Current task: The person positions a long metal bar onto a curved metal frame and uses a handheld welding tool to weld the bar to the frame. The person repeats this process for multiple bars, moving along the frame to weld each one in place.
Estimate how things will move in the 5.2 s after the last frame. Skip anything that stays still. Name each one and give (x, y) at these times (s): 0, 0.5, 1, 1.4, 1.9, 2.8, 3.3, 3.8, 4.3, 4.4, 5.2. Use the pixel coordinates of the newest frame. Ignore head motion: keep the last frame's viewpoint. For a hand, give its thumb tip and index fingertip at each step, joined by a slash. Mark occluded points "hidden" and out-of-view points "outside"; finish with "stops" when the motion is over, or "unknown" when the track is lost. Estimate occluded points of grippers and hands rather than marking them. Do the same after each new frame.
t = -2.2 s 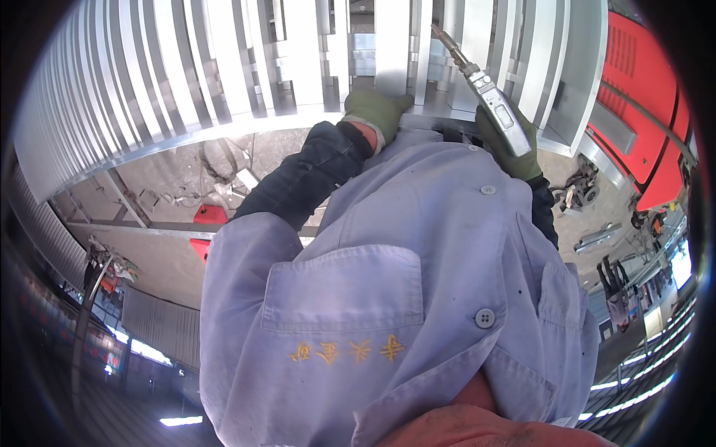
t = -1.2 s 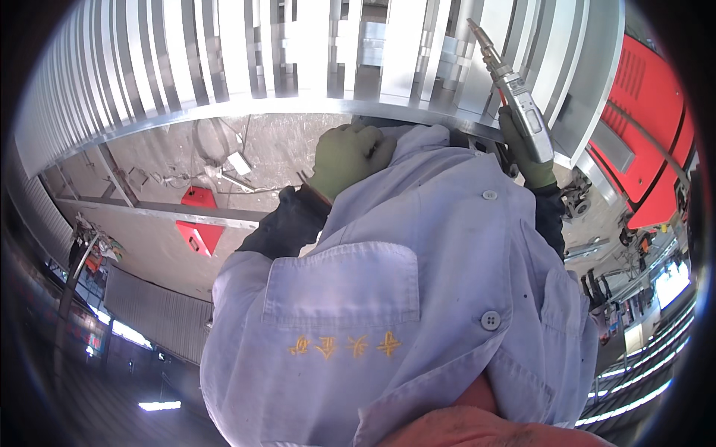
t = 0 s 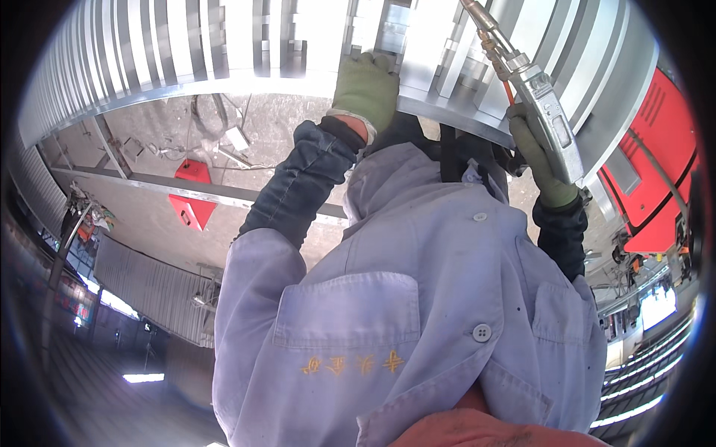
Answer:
silver handheld welding gun: (541, 107) (541, 104) (555, 112) (563, 106) (584, 154) (501, 73) (485, 68) stops
left hand: (388, 90)/(386, 76) (388, 91)/(386, 80) (420, 118)/(415, 96) (539, 192)/(527, 174) (478, 147)/(467, 149) (456, 109)/(449, 137) stops
right hand: (514, 127)/(512, 111) (513, 125)/(513, 108) (524, 128)/(520, 115) (546, 159)/(543, 120) (623, 206)/(595, 163) (544, 55)/(507, 73) (526, 44)/(494, 74) (522, 42)/(487, 71) stops

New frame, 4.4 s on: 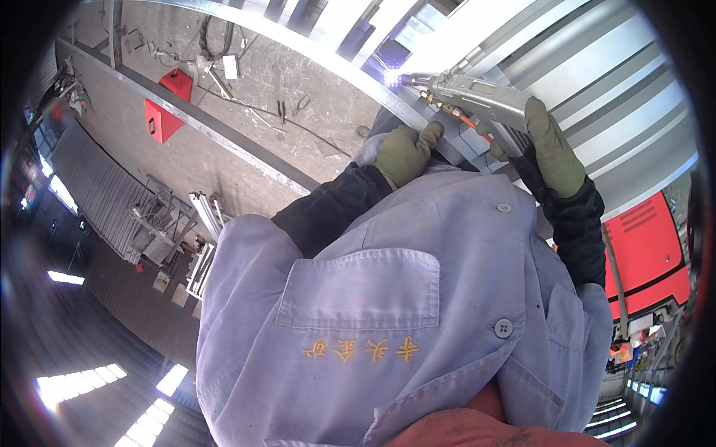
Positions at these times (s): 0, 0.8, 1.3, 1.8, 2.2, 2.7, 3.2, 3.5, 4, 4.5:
silver handheld welding gun: (481, 98) (481, 99) (485, 102) (488, 107) (491, 110) (494, 114) (498, 117) (502, 121) (504, 125) (553, 135)
right hand: (534, 95)/(489, 109) (533, 95)/(487, 105) (537, 99)/(487, 103) (540, 100)/(489, 106) (543, 108)/(492, 107) (541, 112)/(494, 116) (543, 120)/(499, 117) (546, 121)/(501, 120) (551, 125)/(501, 124) (609, 154)/(565, 141)

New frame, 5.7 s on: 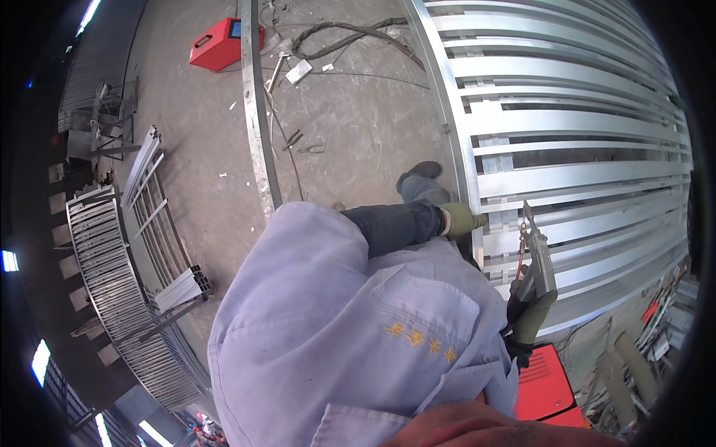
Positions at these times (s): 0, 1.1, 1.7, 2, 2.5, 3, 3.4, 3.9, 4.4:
left hand: (480, 224)/(468, 224) (320, 249)/(319, 241) (315, 213)/(310, 219) (318, 174)/(312, 183) (307, 150)/(302, 153) (284, 147)/(284, 156) (274, 157)/(277, 169) (281, 114)/(287, 127) (253, 74)/(260, 86)
right hand: (557, 291)/(536, 267) (521, 233)/(545, 236) (523, 240)/(550, 246) (516, 263)/(543, 278) (501, 303)/(521, 326) (464, 128)/(493, 134) (394, 47)/(413, 46) outside outside

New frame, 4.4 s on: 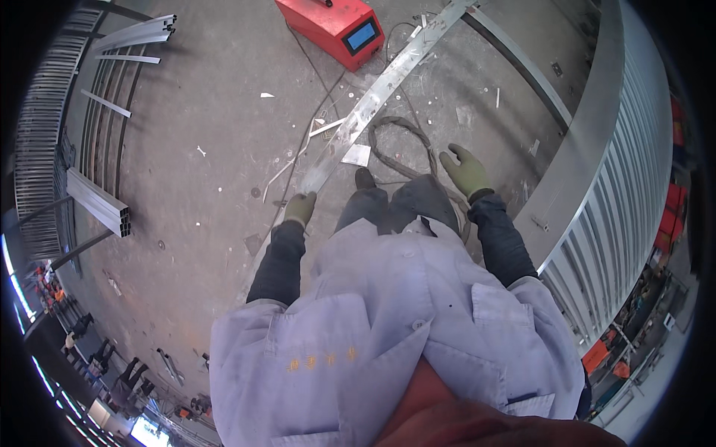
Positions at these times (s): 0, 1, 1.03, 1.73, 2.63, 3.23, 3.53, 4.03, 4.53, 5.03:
left hand: (313, 194)/(307, 201) (354, 103)/(355, 111) (354, 103)/(355, 111) (354, 102)/(353, 113) (343, 129)/(343, 136) (385, 304)/(391, 301) (372, 312)/(380, 307) (366, 325)/(373, 318) (351, 379)/(352, 369) (355, 392)/(356, 380)
right hand: (443, 154)/(453, 146) (364, 58)/(363, 50) (363, 58)/(363, 51) (361, 60)/(358, 58) (392, 115)/(395, 123) (315, 275)/(319, 267) (302, 325)/(304, 313) (271, 364)/(273, 355) (302, 400)/(303, 392) (335, 435)/(336, 431)

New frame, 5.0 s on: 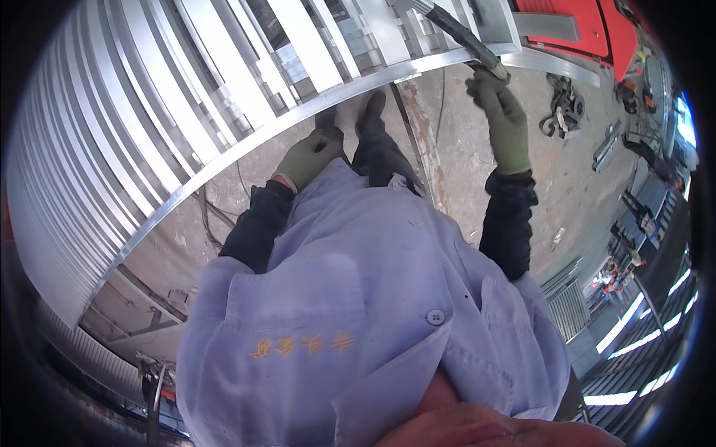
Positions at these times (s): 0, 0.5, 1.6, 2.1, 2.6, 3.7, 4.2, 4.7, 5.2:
silver handheld welding gun: (418, 6) (405, 1) outside (467, 9) (447, 16) (429, 24) (404, 22) (399, 27) (394, 27)
left hand: (336, 148)/(329, 145) (335, 158)/(331, 163) (297, 15)/(293, 11) outside (328, 5)/(309, 11) (331, 2)/(309, 9) (331, 3)/(306, 3) outside/(304, 0) outside
right hand: (482, 87)/(475, 76) (405, 12)/outside outside outside/(486, 12) (491, 20)/(467, 12) (475, 17)/(449, 12) (459, 27)/(423, 1) (451, 24)/(410, 1) (446, 26)/(407, 7)

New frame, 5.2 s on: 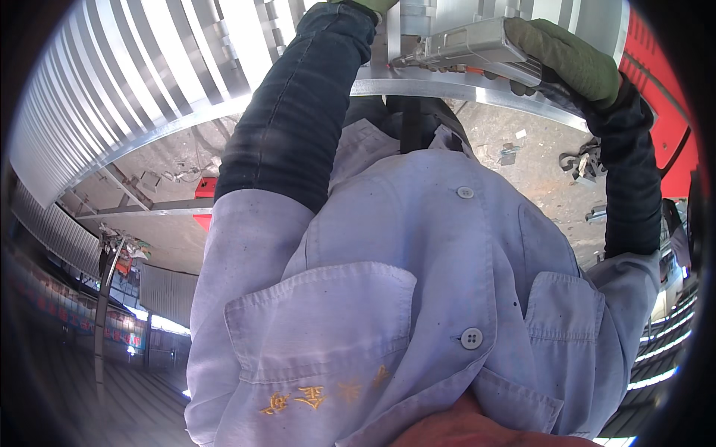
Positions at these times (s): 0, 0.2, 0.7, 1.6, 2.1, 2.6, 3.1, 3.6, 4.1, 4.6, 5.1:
silver handheld welding gun: (470, 42) (469, 41) (468, 42) (483, 47) (475, 45) (464, 40) (466, 40) (490, 48) (547, 75) (571, 101) (570, 93)
right hand: (532, 77)/(503, 32) (532, 73)/(501, 32) (526, 49)/(497, 32) (544, 79)/(520, 35) (535, 69)/(506, 27) (527, 64)/(496, 27) (526, 69)/(495, 26) (547, 50)/(523, 38) (594, 101)/(575, 70) (618, 121)/(591, 107) (630, 112)/(585, 102)

